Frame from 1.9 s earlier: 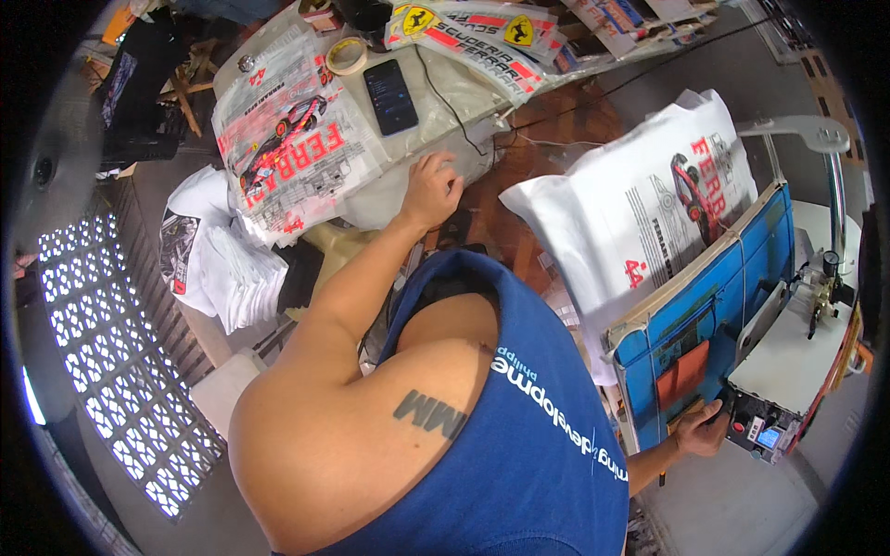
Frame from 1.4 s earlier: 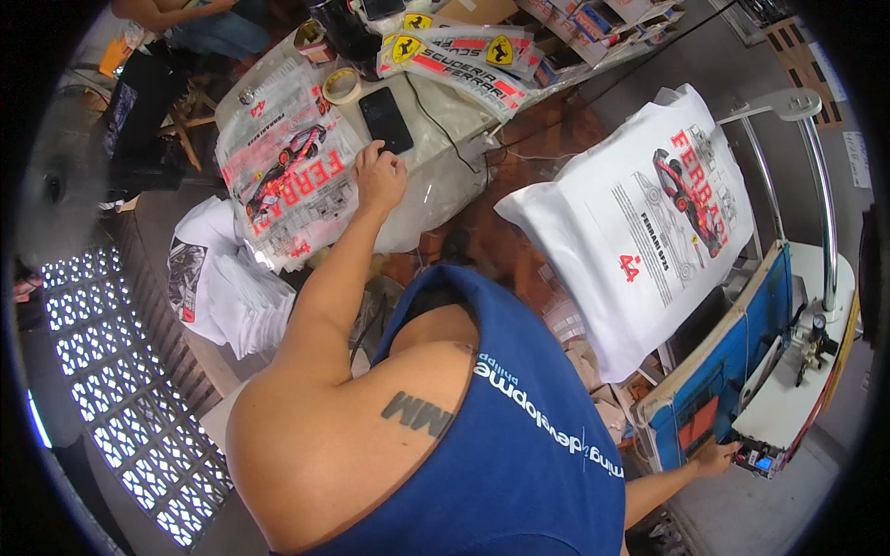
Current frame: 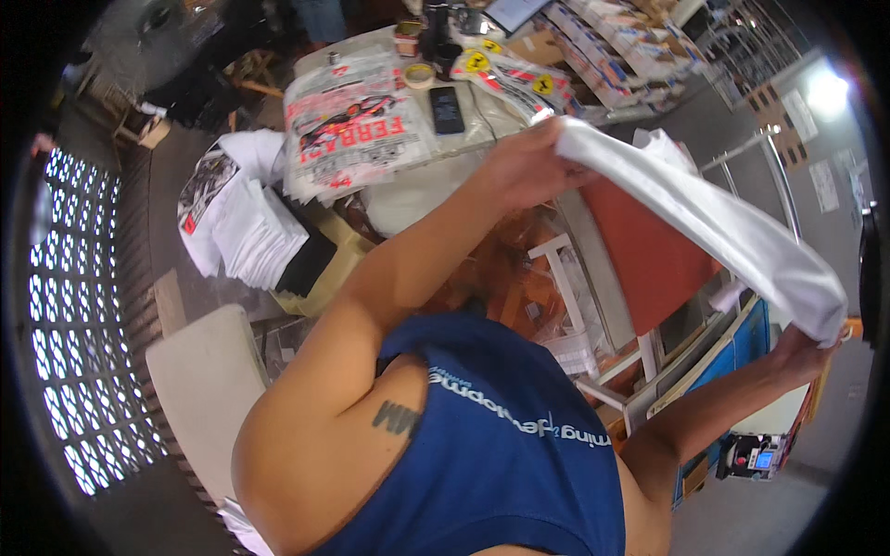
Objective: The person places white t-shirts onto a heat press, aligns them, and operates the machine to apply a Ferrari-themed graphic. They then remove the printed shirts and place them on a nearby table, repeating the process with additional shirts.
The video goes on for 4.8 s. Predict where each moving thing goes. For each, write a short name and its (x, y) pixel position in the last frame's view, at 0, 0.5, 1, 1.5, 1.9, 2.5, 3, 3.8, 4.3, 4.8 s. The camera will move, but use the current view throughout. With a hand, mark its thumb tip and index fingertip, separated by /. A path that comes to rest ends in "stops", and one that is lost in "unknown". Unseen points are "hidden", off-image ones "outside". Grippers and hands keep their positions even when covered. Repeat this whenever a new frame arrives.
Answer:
white t-shirt with Ferrari print: (702, 211) (111, 374) (208, 422) (208, 422) (208, 422) (208, 422) hidden hidden hidden hidden
plain white t-shirt: (257, 229) (257, 229) (257, 229) (257, 229) (250, 220) (439, 285) (565, 295) (529, 279) (656, 239) (619, 250)
left hand: (546, 120)/(582, 123) (133, 546)/(107, 518) (268, 436)/(253, 442) (264, 270)/(251, 260) (274, 239)/(273, 228) (410, 230)/(416, 217) (527, 203)/(516, 188) (500, 177)/(509, 176) (654, 125)/(663, 114) (588, 159)/(574, 162)
right hand: (841, 329)/(838, 296) (84, 96)/(109, 61) (302, 327)/(307, 312) (496, 269)/(503, 266) (410, 282)/(410, 287) (494, 250)/(502, 214) (611, 369)/(626, 375) (572, 388)/(576, 383) (737, 303)/(746, 313) (655, 338)/(646, 338)

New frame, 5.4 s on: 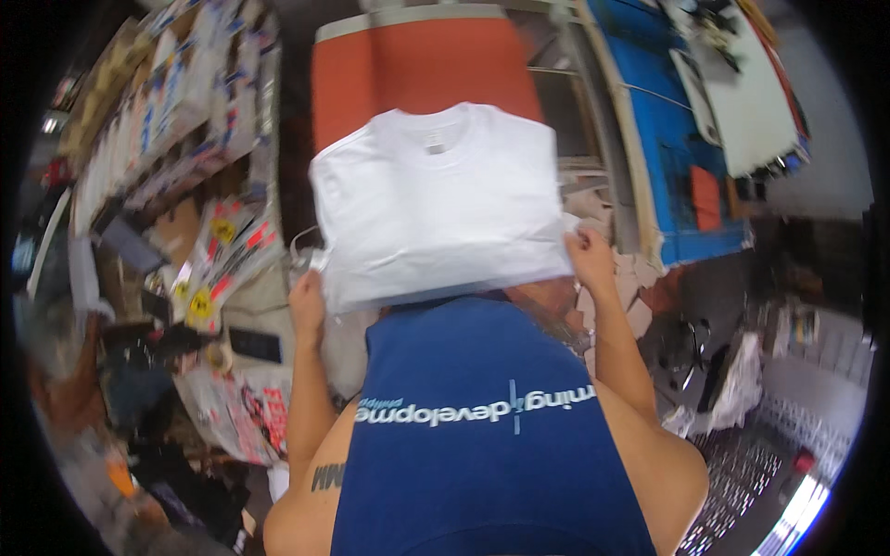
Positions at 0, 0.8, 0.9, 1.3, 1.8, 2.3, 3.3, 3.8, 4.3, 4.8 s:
plain white t-shirt: (442, 208) (443, 211) (443, 211) (443, 211) (433, 199) (431, 201) (419, 208) (408, 215) (424, 206) (424, 210)
small red rubber pad: (706, 197) (577, 177) (538, 176) (389, 175) hidden hidden hidden hidden hidden hidden
left hand: (312, 275)/(320, 282) (354, 193)/(357, 183) (390, 178)/(394, 167) (373, 180)/(376, 166) (417, 108)/(422, 104) (410, 131)/(406, 124) (417, 175)/(408, 155) (125, 209)/(128, 208) (92, 164)/(99, 180) (80, 165)/(97, 180)
right hand: (568, 234)/(576, 234) (620, 177)/(596, 177) (585, 173)/(560, 175) (459, 145)/(461, 127) (451, 125)/(452, 117) (454, 128)/(453, 121) (436, 175)/(433, 159) (427, 133)/(443, 119) (443, 141)/(455, 124) (446, 142)/(456, 124)

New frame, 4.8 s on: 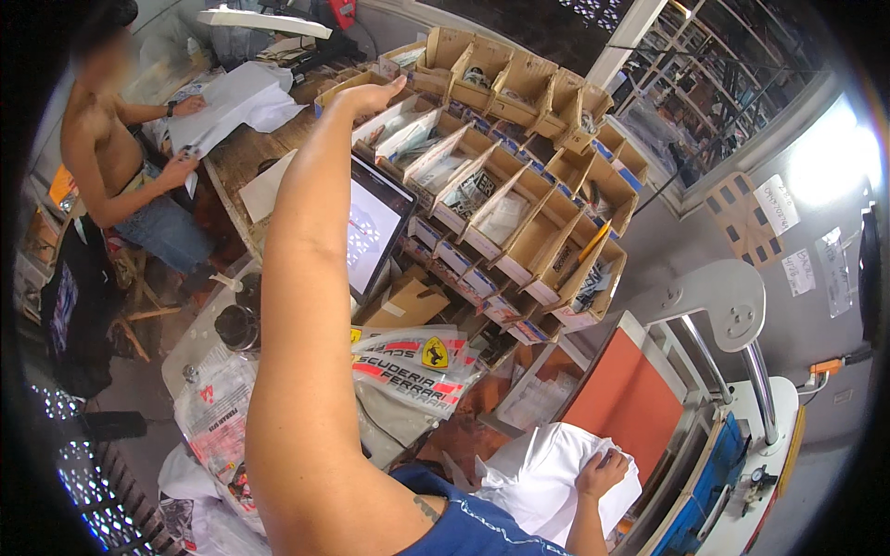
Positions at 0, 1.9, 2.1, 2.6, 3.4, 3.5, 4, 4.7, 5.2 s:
small black neck label transfer: hidden hidden hidden hidden (367, 105) (371, 107) (363, 105) (571, 439) (563, 512)
left hand: (412, 80)/(386, 105) (428, 105)/(395, 108) (429, 104)/(395, 108) (406, 101)/(378, 104) (361, 93)/(374, 82) (360, 104)/(376, 98) (354, 110)/(362, 96) (543, 434)/(570, 438) (559, 506)/(565, 497)
right hand: (599, 456)/(612, 452) (599, 461)/(610, 456) (599, 458)/(610, 453) (598, 457)/(611, 452) (599, 455)/(611, 451) (599, 456)/(611, 452) (599, 455)/(611, 451) (579, 479)/(574, 477) (563, 514)/(563, 511)

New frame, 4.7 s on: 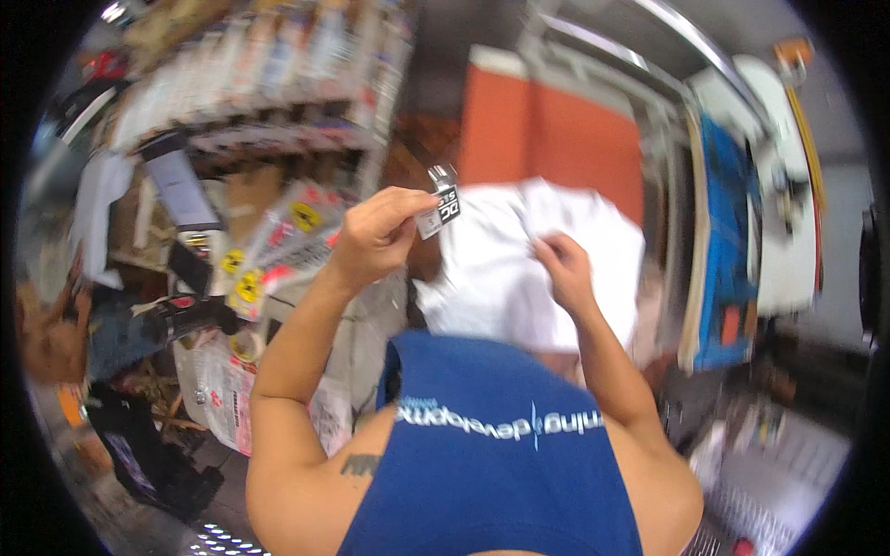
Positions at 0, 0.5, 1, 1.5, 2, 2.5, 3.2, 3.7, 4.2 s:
blue swing-away heat press head: (751, 222) (751, 222) (751, 222) (751, 222) (751, 222) (751, 222) (751, 222) (741, 245) (716, 253)
small black neck label transfer: (441, 203) (548, 299) (565, 222) (559, 227) (559, 222) (559, 222) (568, 222) (563, 218) (563, 218)
left hand: (407, 216)/(432, 201) (538, 294)/(540, 281) (531, 240)/(533, 230) (539, 251)/(546, 236) (538, 251)/(549, 233) (537, 252)/(550, 233) (541, 228)/(556, 216) (383, 269)/(381, 266) (414, 361)/(409, 361)
right hand: (537, 251)/(534, 251) (552, 302)/(553, 299) (571, 230)/(584, 214) (564, 252)/(573, 242) (567, 254)/(570, 236) (566, 254)/(571, 235) (576, 247)/(582, 233) (763, 301)/(756, 312) (725, 292)/(732, 289)

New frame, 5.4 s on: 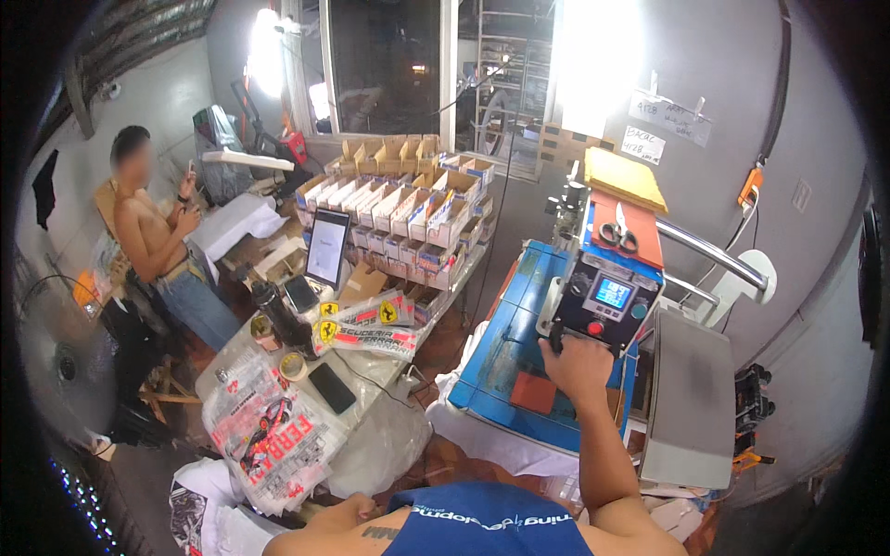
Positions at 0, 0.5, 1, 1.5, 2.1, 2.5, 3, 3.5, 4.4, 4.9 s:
blue swing-away heat press head: (577, 306) (574, 329) (576, 338) (578, 335) (577, 318) (583, 317) stops
left hand: (387, 489)/(389, 485) (464, 512)/(477, 503) (466, 514)/(464, 506) (449, 501)/(434, 501) (398, 468)/(394, 468) (458, 468)/(455, 470) (411, 449)/(406, 448) (557, 211)/(562, 205) (561, 310)/(564, 309) (565, 426)/(587, 413)

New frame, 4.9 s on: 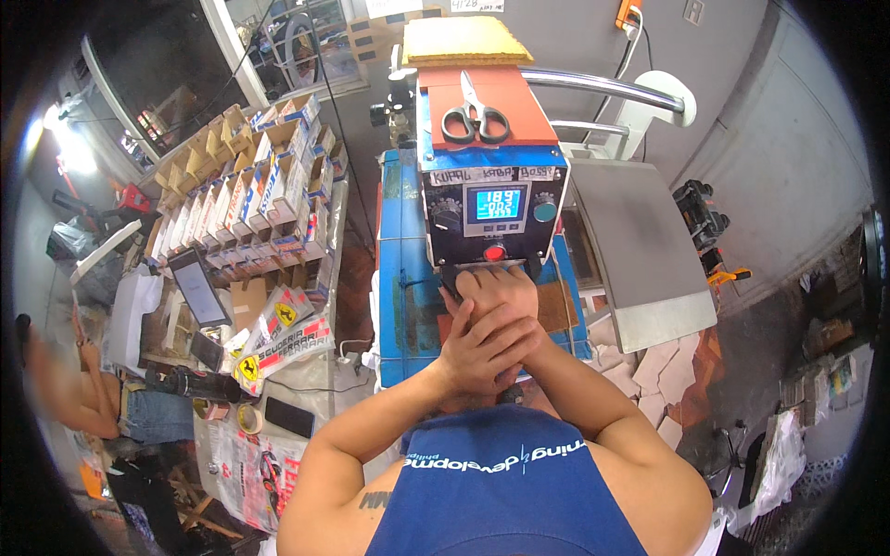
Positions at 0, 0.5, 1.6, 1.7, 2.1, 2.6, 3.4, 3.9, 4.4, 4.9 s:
plain white t-shirt: (374, 327) (374, 327) (374, 327) (374, 327) (374, 327) (374, 327) (374, 327) (374, 327) (460, 299) (448, 276)
blue swing-away heat press head: (480, 229) (482, 231) (484, 232) (483, 233) (506, 221) (616, 222) (677, 237) (647, 202) stops
small black neck label transfer: hidden hidden hidden hidden hidden (462, 268) (462, 268) (462, 268) (462, 268) (464, 289)
left hand: (515, 362)/(534, 340) (516, 362)/(534, 337) (527, 381)/(540, 339) (530, 379)/(543, 340) (563, 390)/(587, 361) (437, 250)/(436, 240) (623, 242)/(622, 240) (416, 266)/(411, 254) (388, 277)/(382, 270) (334, 298)/(328, 293)
right hand: (449, 294)/(469, 288) (458, 299)/(470, 290) (462, 302)/(472, 292) (461, 304)/(473, 292) (516, 288)/(547, 292) (649, 253)/(659, 258) (685, 254)/(696, 249) (527, 256)/(531, 238) (526, 264)/(533, 254) (589, 270)/(595, 262)

